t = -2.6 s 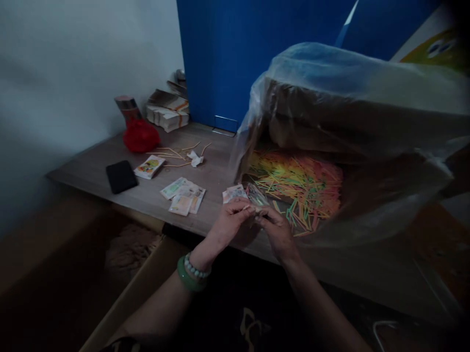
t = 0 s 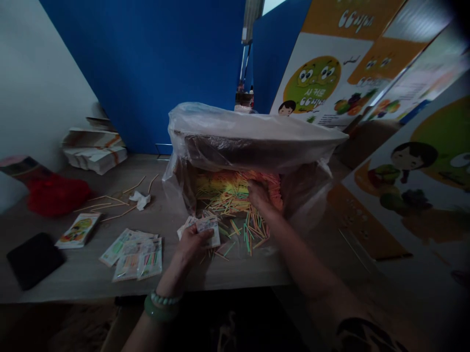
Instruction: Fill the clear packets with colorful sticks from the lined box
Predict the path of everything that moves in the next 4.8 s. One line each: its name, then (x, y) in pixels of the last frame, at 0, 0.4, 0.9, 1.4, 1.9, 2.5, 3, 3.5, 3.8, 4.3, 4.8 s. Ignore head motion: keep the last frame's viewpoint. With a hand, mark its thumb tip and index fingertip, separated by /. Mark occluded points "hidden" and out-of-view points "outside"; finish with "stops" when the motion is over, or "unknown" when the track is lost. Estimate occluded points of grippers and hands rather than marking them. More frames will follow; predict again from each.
clear printed packet: (209, 232) (200, 244) (209, 251) (167, 294) (204, 307) (210, 284) (216, 259) (222, 239) (231, 241) (216, 226) (228, 239)
bunch of colorful sticks: hidden (244, 221) (224, 239) (193, 301) (253, 249) (252, 243) (256, 289) (266, 286) (238, 237) (237, 222) (240, 217)
left hand: (215, 232)/(212, 228) (204, 242)/(201, 235) (213, 253)/(212, 245) (177, 294)/(175, 285) (193, 314)/(197, 313) (188, 307)/(193, 315) (225, 255)/(218, 248) (228, 237)/(223, 234) (231, 238)/(234, 235) (220, 225)/(217, 221) (230, 236)/(232, 238)

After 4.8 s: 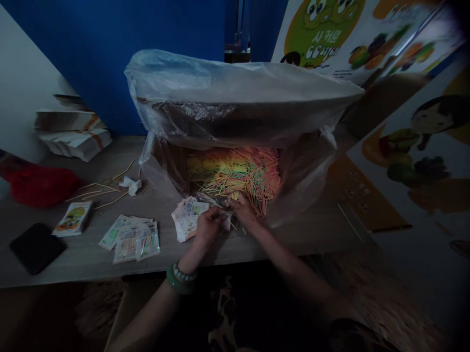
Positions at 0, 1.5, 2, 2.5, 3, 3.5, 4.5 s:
clear printed packet: (222, 219) (218, 225) (218, 221) (217, 225) (213, 223) (212, 222) (147, 238)
bunch of colorful sticks: (234, 198) (234, 208) (221, 210) (216, 217) (211, 221) (209, 224) hidden
left hand: (224, 217)/(226, 218) (223, 219)/(218, 224) (220, 223)/(213, 230) (222, 225)/(215, 231) (223, 226)/(220, 230) (212, 212)/(218, 213) (148, 225)/(149, 218)
right hand: (229, 201)/(229, 202) (236, 194)/(235, 197) (225, 193)/(224, 197) (223, 198)/(224, 200) (211, 211)/(210, 215) (222, 209)/(218, 203) (214, 222)/(215, 223)

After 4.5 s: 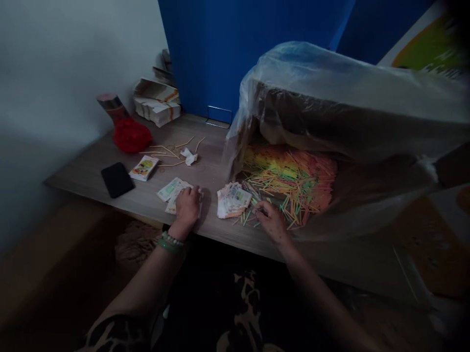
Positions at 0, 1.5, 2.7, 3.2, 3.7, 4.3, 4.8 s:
clear printed packet: (192, 202) (180, 193) stops
clear printed packet: hidden (256, 225) (263, 216) (266, 221) (265, 216) (252, 204) (250, 213)
left hand: (196, 192)/(197, 187) (264, 228)/(260, 229) (269, 216)/(270, 216) (260, 219)/(269, 213) (262, 218)/(271, 210) (259, 205)/(260, 201) (255, 206)/(252, 205)
right hand: (255, 211)/(255, 211) (280, 187)/(276, 183) (268, 200)/(265, 206) (249, 215)/(249, 213) unknown

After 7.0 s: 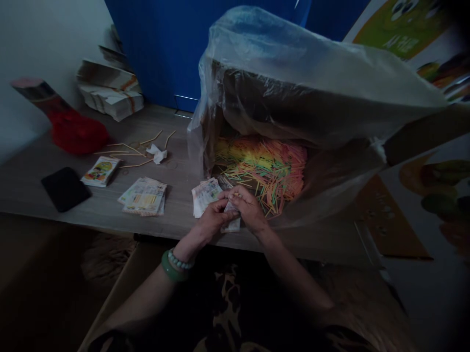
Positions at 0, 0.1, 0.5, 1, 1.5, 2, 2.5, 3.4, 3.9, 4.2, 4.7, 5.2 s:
clear printed packet: (231, 216) (232, 216) (228, 210) (230, 208) (223, 209) (216, 213) (156, 194) stops
clear printed packet: hidden hidden hidden hidden hidden hidden hidden (222, 190) (212, 203) (210, 202) (206, 206) (242, 201)
bunch of colorful sticks: (233, 199) (232, 200) (229, 198) (230, 201) (225, 202) hidden hidden (156, 201) stops
left hand: (242, 212)/(240, 210) (242, 211)/(239, 209) (237, 206)/(234, 205) (238, 209)/(235, 208) (230, 206)/(230, 206) (218, 210)/(218, 218) (165, 194)/(169, 198) (215, 198)/(210, 189) (215, 197)/(213, 194) (215, 199)/(214, 195) (212, 201)/(211, 197) (247, 205)/(248, 207)

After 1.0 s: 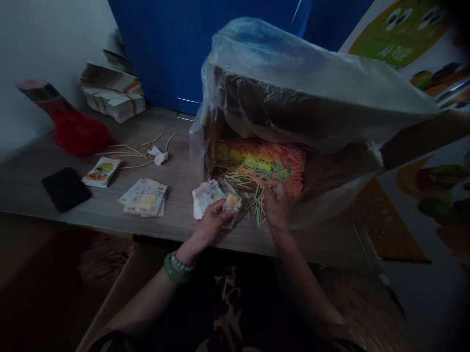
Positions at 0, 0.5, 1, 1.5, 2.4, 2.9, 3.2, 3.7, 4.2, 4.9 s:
clear printed packet: (230, 209) (223, 211) (216, 214) (157, 195) stops
clear printed packet: hidden hidden hidden hidden (222, 192) (212, 204) (210, 204) (206, 207) (242, 203) (228, 208)
bunch of colorful sticks: (230, 202) (225, 204) hidden hidden (156, 202) stops
left hand: (238, 211)/(235, 210) (229, 207)/(230, 208) (218, 211)/(217, 219) (165, 195)/(168, 199) (215, 200)/(210, 191) (215, 199)/(213, 196) (215, 200)/(213, 197) (212, 202)/(210, 198) (246, 207)/(247, 209) (234, 204)/(230, 204)

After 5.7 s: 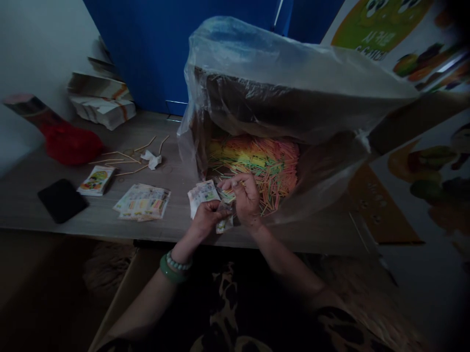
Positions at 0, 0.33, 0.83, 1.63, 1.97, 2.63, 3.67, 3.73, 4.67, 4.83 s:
clear printed packet: (224, 218) (224, 217) (220, 218) (217, 211) (213, 209) (185, 212) (161, 211) stops
clear printed packet: hidden hidden hidden hidden hidden hidden (210, 199) (213, 199) (223, 223) (219, 222)
bunch of colorful sticks: (229, 195) (228, 200) (223, 199) (218, 199) (213, 207) hidden (160, 213) stops
left hand: (234, 213)/(226, 214) (232, 210)/(225, 212) (229, 212)/(222, 214) (219, 202)/(222, 206) (217, 207)/(219, 202) (188, 206)/(190, 208) (211, 201)/(208, 197) (217, 201)/(214, 199) (228, 221)/(227, 219) (225, 220)/(225, 218)
right hand: (235, 182)/(231, 185) (234, 189)/(231, 192) (229, 187)/(227, 191) (223, 198)/(216, 193) (224, 205)/(224, 209) (206, 222)/(204, 226) (219, 199)/(214, 204) (224, 200)/(220, 207) (247, 200)/(248, 196) (241, 200)/(247, 195)

